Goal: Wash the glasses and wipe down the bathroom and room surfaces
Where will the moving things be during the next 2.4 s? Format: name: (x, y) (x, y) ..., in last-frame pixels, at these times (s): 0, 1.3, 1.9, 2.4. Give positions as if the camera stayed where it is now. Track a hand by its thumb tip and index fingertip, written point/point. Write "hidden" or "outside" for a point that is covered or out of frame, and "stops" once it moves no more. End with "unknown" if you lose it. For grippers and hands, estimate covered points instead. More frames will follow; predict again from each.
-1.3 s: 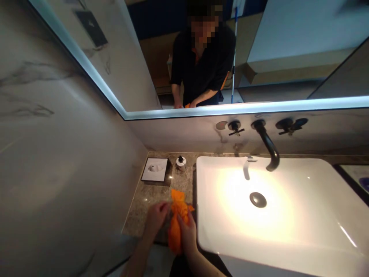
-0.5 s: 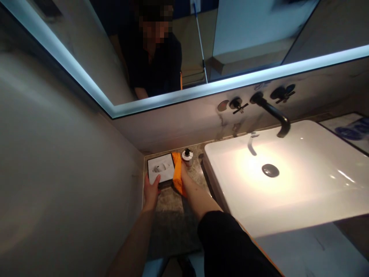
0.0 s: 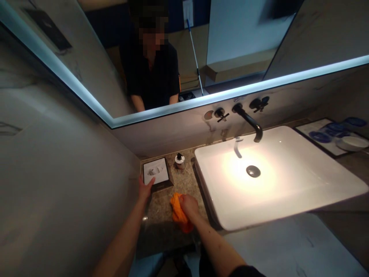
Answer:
orange cleaning cloth: (180, 212) (188, 197) stops
right hand: (180, 196)/(179, 200) (154, 176)/(154, 173) (158, 178)/(159, 178) (173, 176)/(174, 170)

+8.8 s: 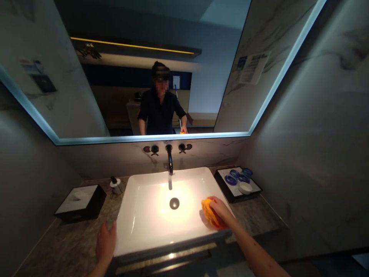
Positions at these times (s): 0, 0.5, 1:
orange cleaning cloth: (211, 213) (172, 161) (166, 172)
right hand: (210, 204)/(205, 202) (164, 153)/(163, 150) (167, 163)/(172, 156)

